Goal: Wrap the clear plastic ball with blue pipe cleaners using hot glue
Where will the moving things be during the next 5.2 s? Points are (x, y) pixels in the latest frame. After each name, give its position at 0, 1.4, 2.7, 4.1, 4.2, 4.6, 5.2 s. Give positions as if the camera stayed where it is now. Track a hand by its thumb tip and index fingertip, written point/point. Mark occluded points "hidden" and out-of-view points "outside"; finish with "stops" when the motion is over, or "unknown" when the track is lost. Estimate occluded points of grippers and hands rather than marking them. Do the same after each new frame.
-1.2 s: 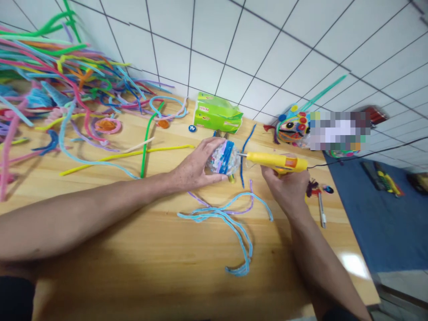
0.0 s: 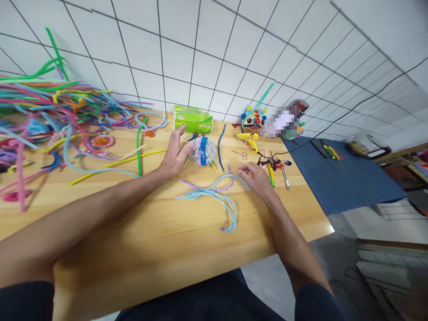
dark blue pipe cleaner: (219, 147) (219, 147) (266, 116) (216, 119) (216, 113) (216, 116) (216, 112)
left hand: (193, 143)/(187, 126) (203, 203)/(208, 192) (228, 160)/(226, 171) (210, 160)/(206, 139) stops
right hand: (239, 171)/(238, 172) (238, 165)/(237, 169) (232, 148)/(233, 149) (207, 143)/(214, 147) (208, 144)/(214, 148) stops

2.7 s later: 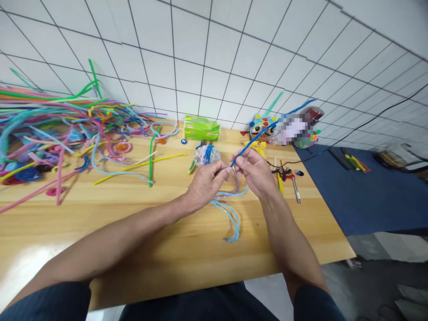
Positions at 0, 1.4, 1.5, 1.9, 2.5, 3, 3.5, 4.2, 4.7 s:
dark blue pipe cleaner: (271, 126) (223, 128) (223, 123) (223, 124) (223, 121) (223, 123) (220, 126) stops
left hand: (230, 169)/(228, 180) (214, 167)/(211, 147) (215, 167)/(211, 147) (215, 168)/(211, 148) (215, 169)/(212, 148) (213, 166)/(212, 148) (211, 163)/(212, 149) (211, 162)/(211, 149) (208, 159)/(212, 150)
right hand: (232, 158)/(235, 158) (212, 151)/(219, 155) (212, 152)/(218, 156) (212, 152)/(216, 155) (211, 154)/(217, 157) (210, 154)/(216, 158) (208, 154)/(215, 155) stops

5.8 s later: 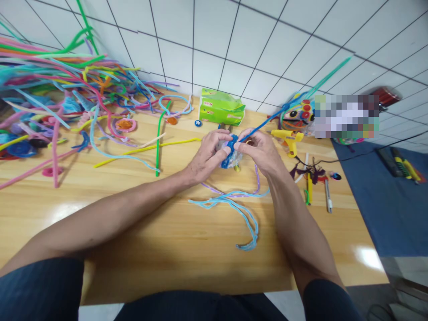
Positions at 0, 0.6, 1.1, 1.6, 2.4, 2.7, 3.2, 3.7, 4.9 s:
dark blue pipe cleaner: (271, 119) (257, 118) (259, 117) (260, 117) (258, 118) (259, 114) (263, 117) (258, 123) (264, 116)
left hand: (230, 151)/(232, 140) (230, 157)/(231, 137) (230, 159)/(232, 136) (232, 158)/(232, 137) (232, 160)/(231, 135) (232, 158)/(229, 138) (231, 160)/(233, 138) stops

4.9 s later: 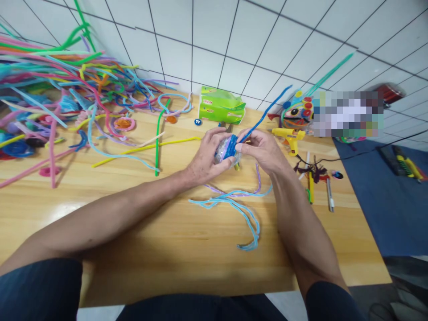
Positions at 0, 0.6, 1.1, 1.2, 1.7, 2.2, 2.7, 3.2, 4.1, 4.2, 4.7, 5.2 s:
dark blue pipe cleaner: (265, 113) (264, 110) (257, 106) (254, 113) (258, 112) (251, 108) (259, 111) (260, 111) (262, 114) stops

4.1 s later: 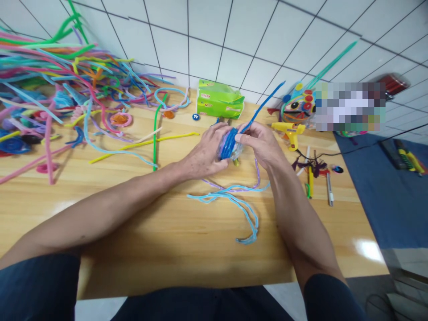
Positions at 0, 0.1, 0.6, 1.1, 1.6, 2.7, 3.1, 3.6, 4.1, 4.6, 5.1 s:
dark blue pipe cleaner: (260, 107) (262, 107) (262, 108) (261, 109) (263, 108) (255, 108) (256, 109) (255, 110) (255, 110) (251, 108) (259, 110)
left hand: (230, 162)/(235, 129) (231, 160)/(235, 130) (232, 163)/(235, 130) (228, 163)/(236, 129) (230, 162)/(235, 129) (234, 170)/(237, 140) (230, 165)/(236, 144) (227, 162)/(235, 143) (228, 164)/(235, 143) (225, 163)/(235, 146) (226, 163)/(236, 149)

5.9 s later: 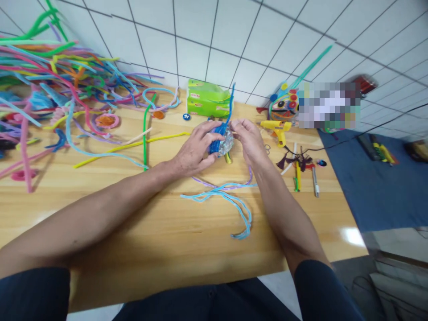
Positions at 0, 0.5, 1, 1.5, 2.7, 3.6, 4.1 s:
yellow hot glue gun: (278, 128) (278, 128) (277, 123) (251, 137) (237, 138) stops
dark blue pipe cleaner: (231, 105) (231, 109) (228, 115) (225, 109) (184, 81) (189, 74) (189, 74)
left hand: (218, 156)/(224, 140) (221, 157)/(224, 135) (219, 160)/(225, 136) (221, 159)/(225, 127) (221, 156)/(226, 124) stops
right hand: (229, 119)/(232, 127) (285, 133)/(292, 128) (272, 132)/(274, 130) (254, 153)/(256, 154) (243, 153)/(247, 155) stops

